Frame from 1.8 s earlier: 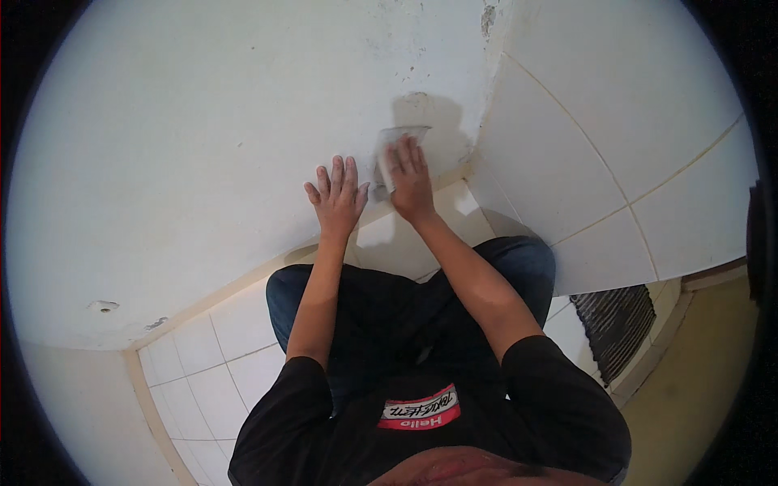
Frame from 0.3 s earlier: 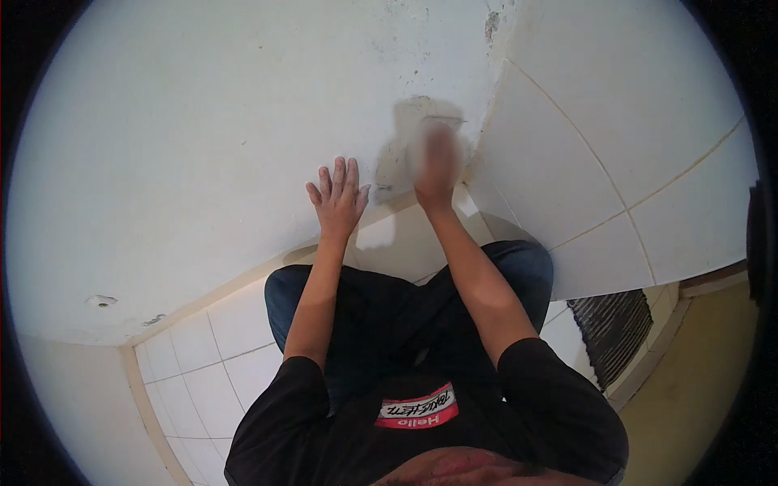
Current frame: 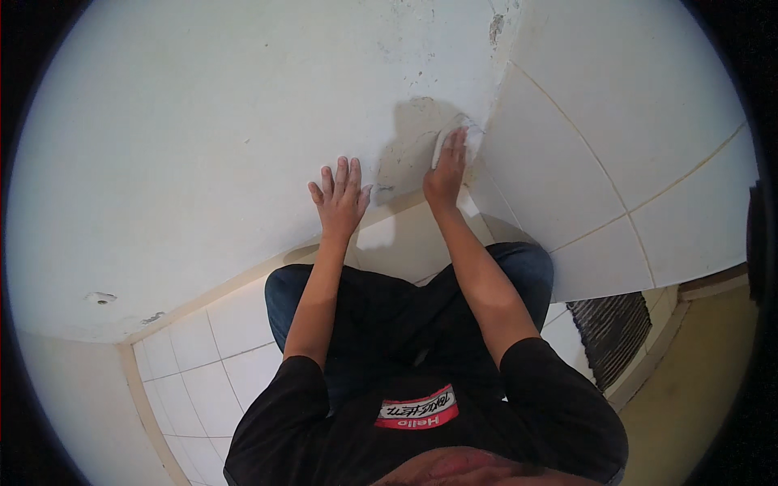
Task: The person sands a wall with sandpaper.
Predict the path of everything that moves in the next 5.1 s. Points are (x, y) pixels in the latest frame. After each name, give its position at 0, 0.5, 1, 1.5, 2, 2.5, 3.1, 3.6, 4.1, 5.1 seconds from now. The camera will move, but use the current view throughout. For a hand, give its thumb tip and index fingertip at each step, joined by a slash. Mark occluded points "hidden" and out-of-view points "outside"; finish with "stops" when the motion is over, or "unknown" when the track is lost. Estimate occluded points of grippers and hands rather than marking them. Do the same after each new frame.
white-gray sandpaper sheet: (455, 143) (400, 159) (447, 142) (408, 155) (448, 145) (387, 167) (450, 142) (403, 158) (458, 141) (454, 146)
right hand: (442, 167)/(457, 130) (400, 179)/(384, 154) (436, 164)/(444, 126) (399, 178)/(392, 148) (434, 166)/(448, 131) (393, 188)/(378, 161) (433, 165)/(448, 128) (399, 179)/(387, 150) (441, 159)/(463, 126) (435, 164)/(452, 130)

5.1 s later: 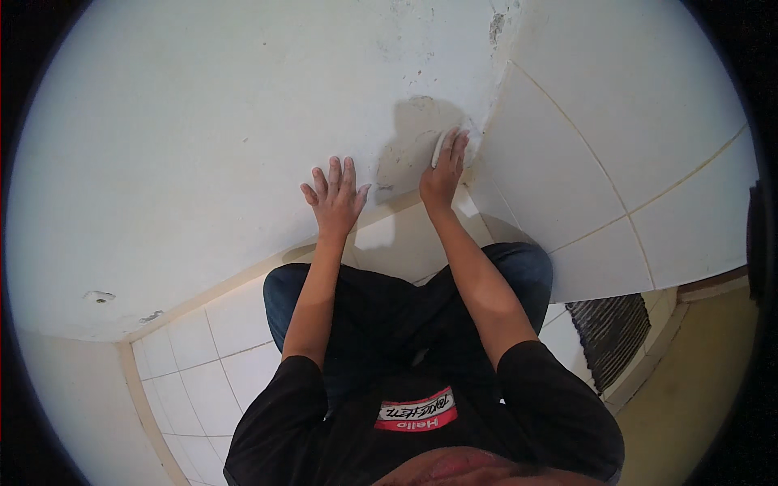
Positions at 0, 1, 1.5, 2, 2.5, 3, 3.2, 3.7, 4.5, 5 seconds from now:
white-gray sandpaper sheet: (453, 146) (448, 141) (417, 144) (427, 142) (438, 144) (410, 153) (448, 140) (428, 143) (457, 144) (391, 161)
right hand: (434, 164)/(451, 129) (428, 163)/(435, 127) (402, 172)/(403, 134) (415, 168)/(415, 131) (420, 167)/(435, 130) (407, 178)/(399, 142) (431, 160)/(444, 124) (414, 163)/(424, 127) (437, 161)/(461, 130) (389, 182)/(377, 153)

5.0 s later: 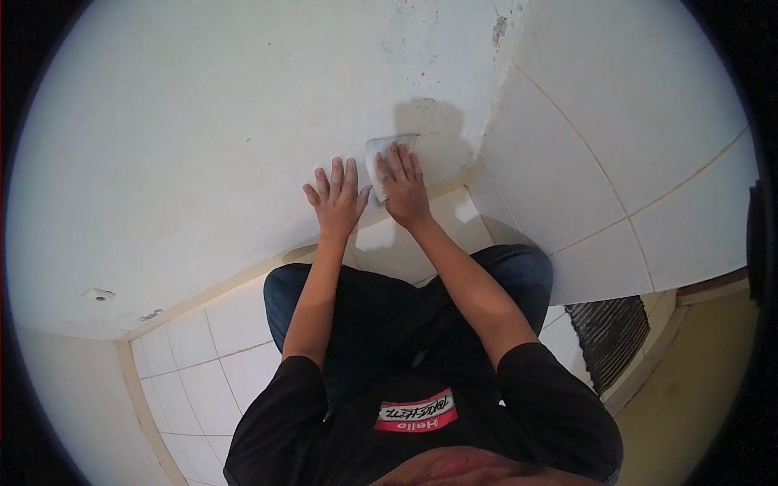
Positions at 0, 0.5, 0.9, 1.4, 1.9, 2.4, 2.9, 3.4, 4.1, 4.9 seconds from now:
white-gray sandpaper sheet: (391, 163) (440, 145) (432, 146) (419, 149) (450, 146) (392, 165) (452, 150) (396, 159) (458, 150) (403, 155)
right hand: (389, 184)/(378, 155) (427, 169)/(437, 131) (418, 167)/(428, 132) (410, 172)/(403, 139) (434, 164)/(453, 133) (388, 187)/(379, 155) (430, 168)/(451, 135) (386, 186)/(383, 151) (437, 167)/(463, 139) (402, 176)/(389, 146)

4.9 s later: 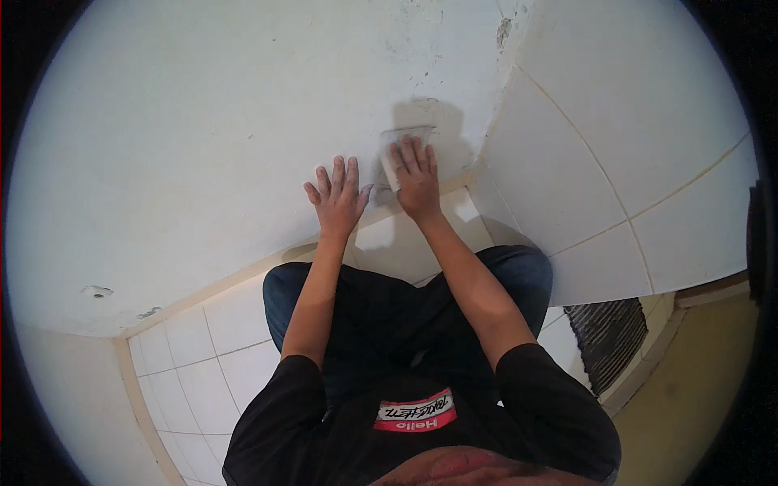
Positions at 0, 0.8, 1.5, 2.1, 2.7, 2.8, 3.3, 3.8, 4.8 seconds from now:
white-gray sandpaper sheet: (406, 154) (424, 146) (469, 147) (397, 163) (448, 150) (464, 156) (424, 151) (421, 152) (400, 160)
right hand: (404, 175)/(392, 146) (413, 173)/(413, 136) (445, 164)/(469, 138) (385, 186)/(381, 155) (432, 170)/(452, 140) (444, 170)/(466, 148) (410, 173)/(417, 139) (412, 173)/(406, 140) (395, 183)/(383, 153)

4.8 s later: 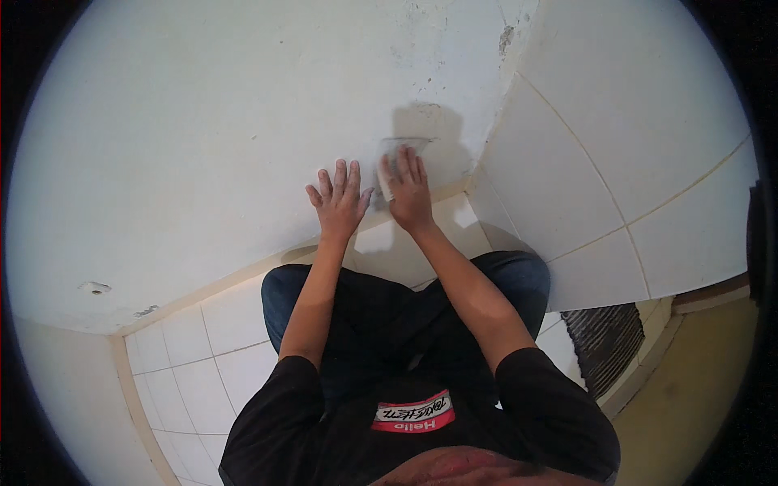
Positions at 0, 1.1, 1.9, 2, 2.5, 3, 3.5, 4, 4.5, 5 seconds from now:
white-gray sandpaper sheet: (401, 164) (464, 155) (385, 168) (392, 164) (466, 149) (443, 147) (387, 172) (462, 150) (430, 153) (391, 167)
right hand: (395, 187)/(384, 157) (441, 174)/(465, 147) (389, 188)/(373, 165) (400, 185)/(381, 161) (446, 169)/(468, 139) (428, 170)/(439, 135) (390, 191)/(375, 167) (446, 174)/(462, 140) (419, 180)/(424, 144) (398, 186)/(384, 161)

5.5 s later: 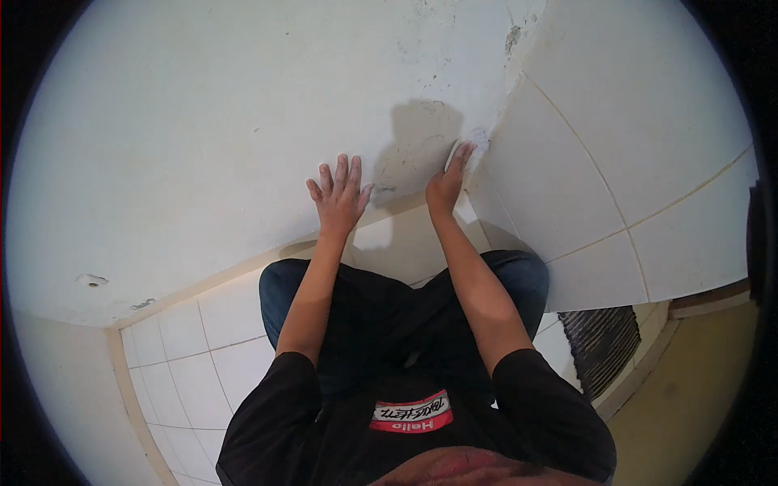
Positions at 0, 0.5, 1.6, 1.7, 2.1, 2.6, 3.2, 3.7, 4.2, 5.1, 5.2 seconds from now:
white-gray sandpaper sheet: (464, 149) (443, 149) (426, 145) (417, 150) (429, 146) (465, 151) (403, 157) (460, 157) (397, 156) (465, 160) (465, 158)
right hand: (445, 172)/(467, 141) (424, 170)/(442, 138) (413, 169)/(414, 132) (402, 175)/(398, 139) (416, 168)/(412, 134) (445, 155)/(468, 137) (400, 180)/(386, 149) (442, 165)/(464, 145) (389, 183)/(380, 150) (446, 169)/(465, 154) (443, 170)/(464, 153)

